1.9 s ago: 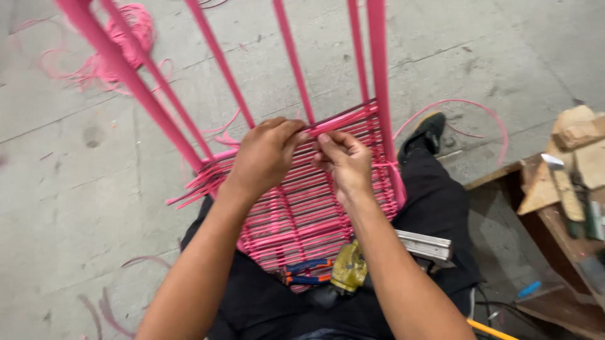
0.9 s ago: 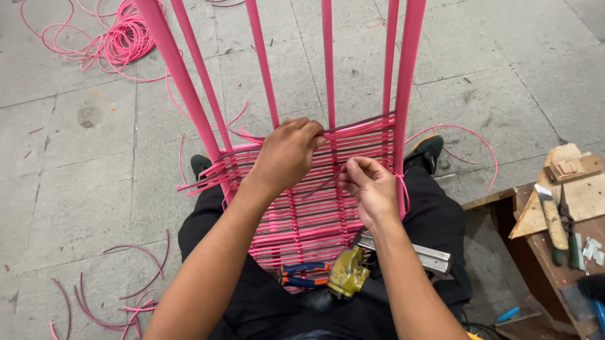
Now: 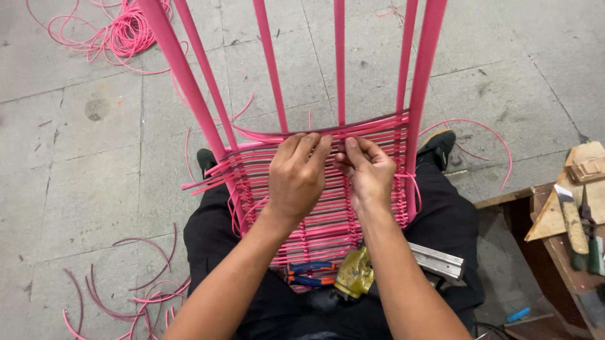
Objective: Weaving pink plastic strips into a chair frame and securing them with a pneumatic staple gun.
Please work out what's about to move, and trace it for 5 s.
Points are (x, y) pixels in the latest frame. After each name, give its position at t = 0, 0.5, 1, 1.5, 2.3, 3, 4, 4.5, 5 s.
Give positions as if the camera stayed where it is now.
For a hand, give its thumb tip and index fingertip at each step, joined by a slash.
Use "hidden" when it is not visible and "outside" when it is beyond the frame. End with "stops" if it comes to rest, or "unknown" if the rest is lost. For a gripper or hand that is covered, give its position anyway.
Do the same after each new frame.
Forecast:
yellow pneumatic staple gun: (355, 274) (355, 274) (355, 274) (352, 271) (369, 187) (363, 180) (344, 211) (358, 275) (361, 281)
left hand: (322, 154)/(328, 136) (330, 143)/(333, 136) (326, 134)/(327, 133) (330, 134)/(327, 135) (326, 140)/(326, 140) (326, 142)/(326, 142) (333, 137)/(325, 137) (333, 141)/(324, 140) (329, 144)/(326, 139)
right hand: (350, 139)/(349, 139) (351, 139)/(353, 140) (354, 171)/(356, 172) (365, 302)/(369, 248) (384, 241)/(357, 218) (375, 235)/(352, 217) (349, 248)/(356, 205) (375, 295)/(373, 265) (348, 139)/(353, 143)

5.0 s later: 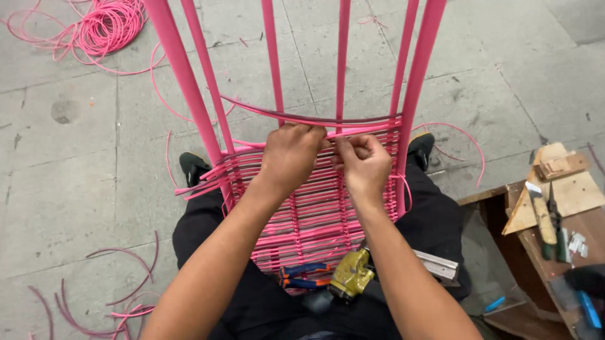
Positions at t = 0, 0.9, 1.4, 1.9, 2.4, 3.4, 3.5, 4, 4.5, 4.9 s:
yellow pneumatic staple gun: (352, 274) (352, 274) (352, 274) (352, 274) (352, 274) (352, 239) (358, 215) (366, 182) (360, 179) (358, 180)
pink woven chair frame: (317, 179) (324, 178) (329, 182) (326, 180) (318, 182) (318, 182) (317, 183) (313, 184) stops
left hand: (321, 143)/(318, 138) (307, 166)/(316, 144) (324, 151)/(328, 137) (332, 139)/(332, 135) (324, 132)/(320, 137) (324, 138)/(317, 142) (326, 137)/(315, 142) (319, 143)/(315, 143) (314, 146)/(314, 144) (314, 146)/(315, 144)
right hand: (340, 138)/(344, 142) (351, 143)/(354, 142) (348, 139)/(354, 139) (349, 135)/(355, 137) (363, 162)/(364, 165) (352, 267)/(365, 220) (349, 252)/(360, 215) (379, 234)/(349, 213) (371, 230)/(346, 207) (364, 230)/(343, 207)

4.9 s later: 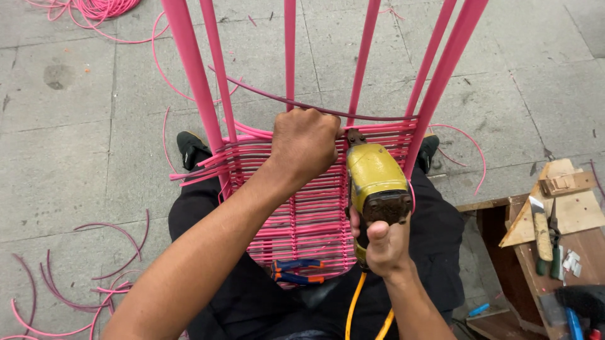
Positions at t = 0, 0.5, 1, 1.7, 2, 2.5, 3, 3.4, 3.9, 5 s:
yellow pneumatic staple gun: (377, 178) (368, 177) (358, 281) (354, 285) (354, 285) (354, 285) (354, 285) (345, 282) (348, 257) (383, 180)
left hand: (327, 136)/(329, 134) (339, 131)/(331, 132) (341, 134)/(328, 133) (340, 133)/(330, 132) (326, 134)/(322, 129) (343, 124)/(346, 120) (342, 123)/(336, 125) (343, 127)/(335, 125) (344, 126)/(333, 124) (344, 131)/(330, 131)
right hand: (380, 232)/(353, 203) (368, 224)/(360, 217) (372, 315)/(368, 268) (357, 126)/(352, 140) (373, 128)/(371, 140) (362, 123)/(356, 131) (366, 142)/(362, 150) (354, 305)/(358, 255) (365, 288)/(365, 237) (349, 209)/(355, 200)

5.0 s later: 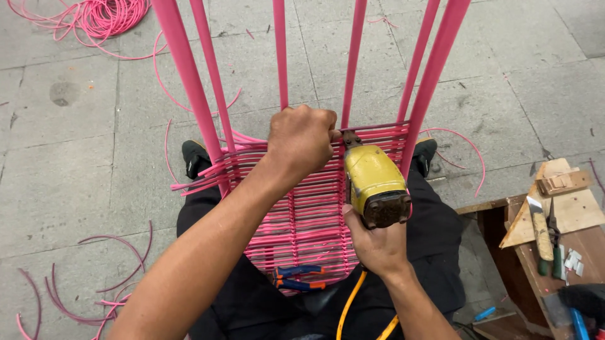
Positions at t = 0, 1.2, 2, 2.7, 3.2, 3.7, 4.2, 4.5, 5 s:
yellow pneumatic staple gun: (375, 179) (355, 284) (348, 289) stops
pink woven chair frame: (320, 181) (324, 184) (326, 185) (327, 192) (326, 185) stops
bunch of pink and maroon plastic strips: (342, 131) (349, 137) (348, 138) (327, 140) (327, 141) (314, 136) (314, 136) (313, 141) (318, 143)
left hand: (338, 135)/(325, 136) (336, 146)/(322, 141) (336, 146)/(336, 137) (313, 148)/(300, 141) (295, 232)/(302, 231) (269, 165)/(277, 147) (279, 144)/(277, 141) (289, 150)/(285, 142) (302, 161)/(295, 152)
right hand: (345, 208)/(350, 200) (383, 322)/(364, 264) (356, 146)/(354, 141) (345, 138)/(346, 135) (328, 225)/(324, 184) (347, 138)/(330, 117) (327, 140)/(327, 132) (327, 141)/(329, 136) (332, 148)/(328, 141)

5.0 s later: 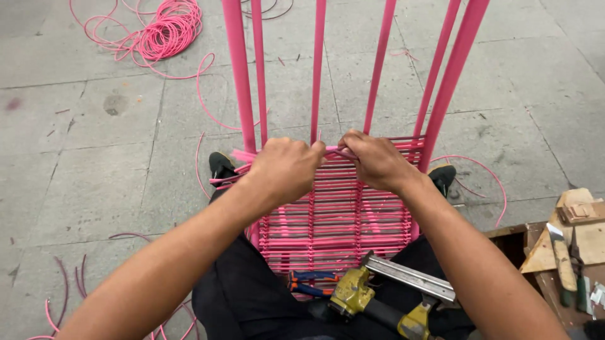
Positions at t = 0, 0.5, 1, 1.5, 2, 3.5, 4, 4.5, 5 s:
pink woven chair frame: (336, 187) (335, 187) (331, 190) (329, 184) (334, 185) (327, 177) (333, 180) (333, 185) (333, 186)
bunch of pink and maroon plastic strips: (333, 150) (321, 147) (313, 151) (312, 141) (323, 144) (309, 146) stops
left hand: (319, 161)/(312, 154) (278, 149)/(273, 153) (252, 160)/(241, 166) (251, 148)/(238, 160) (247, 152)/(234, 156) (285, 176)/(292, 155) (287, 166)/(292, 146) (295, 158)/(297, 152) (290, 155)/(296, 151)
right hand: (346, 153)/(342, 147) (341, 148)/(344, 145) (339, 149)/(343, 145) (337, 146)/(340, 142) (404, 246)/(399, 241) (321, 188)/(317, 191) (316, 161)/(314, 162) (316, 157)/(312, 157) (328, 197)/(318, 197)

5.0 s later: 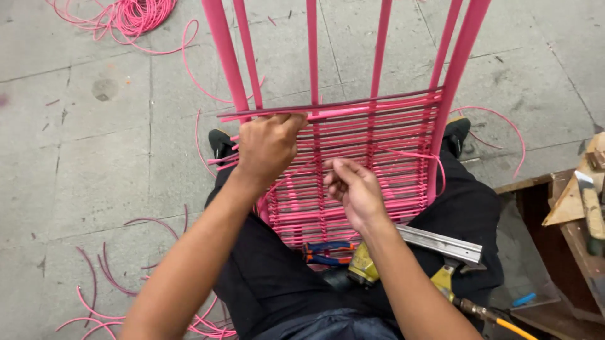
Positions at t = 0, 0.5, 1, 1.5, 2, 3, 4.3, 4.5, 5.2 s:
yellow pneumatic staple gun: (364, 263) (364, 263) (363, 256) (369, 179) (341, 167) (340, 166) (366, 249) stops
pink woven chair frame: (345, 151) (342, 154) (336, 152) (331, 147) (337, 149) (335, 151) (343, 153) (341, 147) (324, 148)
bunch of pink and maroon plastic strips: (320, 111) (315, 113) (310, 107) (311, 112) (315, 115) (317, 115) (319, 109) (317, 105) (313, 122)
left hand: (297, 123)/(303, 118) (299, 119)/(301, 120) (296, 116)/(297, 118) (290, 125)/(298, 124) (291, 131)/(300, 127) (293, 130)/(300, 126) (296, 121)/(293, 119) (294, 120)/(293, 116) (295, 137)/(290, 136)
right hand: (340, 163)/(330, 164) (354, 230)/(350, 228) (376, 279)/(386, 228) (349, 216)/(361, 217) (319, 197)/(323, 208) (315, 196)/(317, 198) (381, 285)/(367, 236) (366, 239)/(360, 216) (327, 128)/(331, 123)

